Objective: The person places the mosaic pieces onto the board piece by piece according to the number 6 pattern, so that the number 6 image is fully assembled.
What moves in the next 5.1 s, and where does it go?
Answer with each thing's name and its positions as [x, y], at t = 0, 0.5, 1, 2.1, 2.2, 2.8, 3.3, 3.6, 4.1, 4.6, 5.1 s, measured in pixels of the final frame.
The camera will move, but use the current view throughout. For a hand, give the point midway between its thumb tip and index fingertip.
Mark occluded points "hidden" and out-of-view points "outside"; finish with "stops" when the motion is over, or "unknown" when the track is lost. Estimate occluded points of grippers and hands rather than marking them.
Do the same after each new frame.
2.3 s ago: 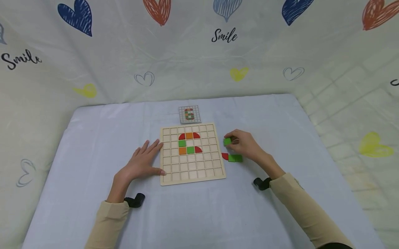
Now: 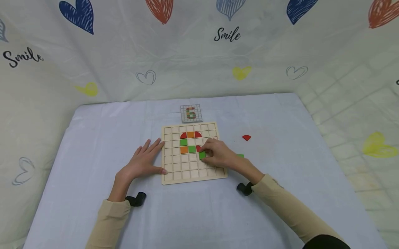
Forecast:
right hand: [206, 158] [204, 158] [204, 158] [224, 155] [229, 155] [233, 157] [232, 157] [232, 157] [231, 155] [230, 153] [226, 153]

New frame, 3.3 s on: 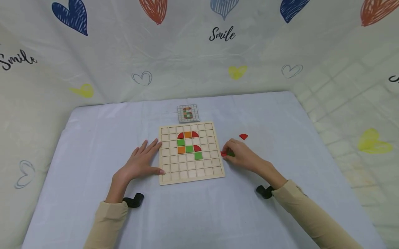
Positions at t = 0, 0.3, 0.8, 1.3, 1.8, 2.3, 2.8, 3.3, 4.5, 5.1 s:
red quarter-circle tile: [224, 154] [224, 154] [226, 153] [224, 151] [219, 151] [214, 155] [209, 157] [202, 161] [199, 164] [199, 164]
right hand: [229, 156] [229, 156] [228, 155] [227, 153] [223, 153] [218, 155] [212, 158] [206, 161] [201, 166] [202, 165]

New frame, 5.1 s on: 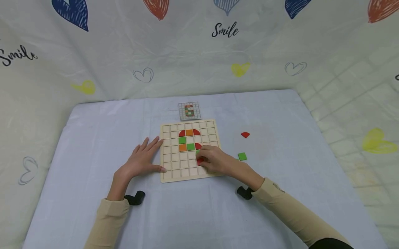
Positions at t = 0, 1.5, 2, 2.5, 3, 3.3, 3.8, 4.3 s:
green square tile: [243, 156] [242, 155] [243, 156] [244, 155] [241, 155] [238, 158] [231, 155] [223, 154]
right hand: [203, 163] [243, 157] [247, 158] [246, 159] [244, 157] [240, 157] [234, 156] [227, 154]

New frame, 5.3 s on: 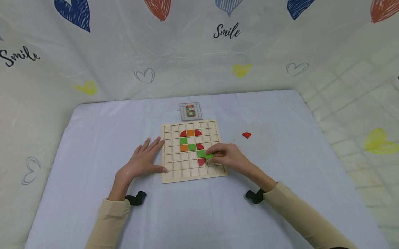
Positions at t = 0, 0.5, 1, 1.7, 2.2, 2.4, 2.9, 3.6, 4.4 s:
green square tile: [209, 158] [203, 158] [198, 161] [193, 164] stops
right hand: [212, 158] [207, 159] [202, 162] [197, 166] [198, 167] [198, 167] [202, 164] [225, 155] [240, 161]

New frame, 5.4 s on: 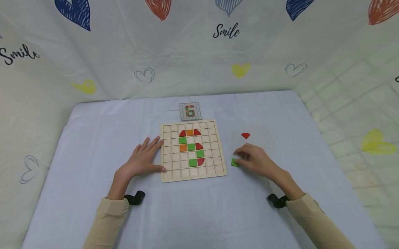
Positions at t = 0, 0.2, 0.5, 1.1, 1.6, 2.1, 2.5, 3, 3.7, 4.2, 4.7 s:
red quarter-circle tile: [246, 136] [246, 136] [246, 136] [246, 135] [246, 134] [244, 135] [233, 139] [220, 142] [201, 152] [192, 157] [186, 160]
right hand: [241, 159] [242, 155] [246, 147] [251, 136] [251, 136] [247, 137] [237, 141] [223, 145] [205, 153] [195, 158] [189, 159]

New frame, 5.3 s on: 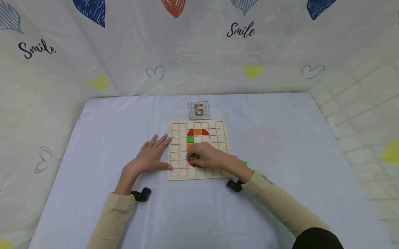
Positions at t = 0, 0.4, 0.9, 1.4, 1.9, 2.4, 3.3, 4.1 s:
green square tile: [244, 163] [244, 163] [244, 163] [244, 163] [244, 163] [242, 165] [239, 163] [225, 154]
right hand: [194, 162] [197, 161] [206, 157] [224, 157] [241, 161] [246, 167] [243, 166] [230, 155]

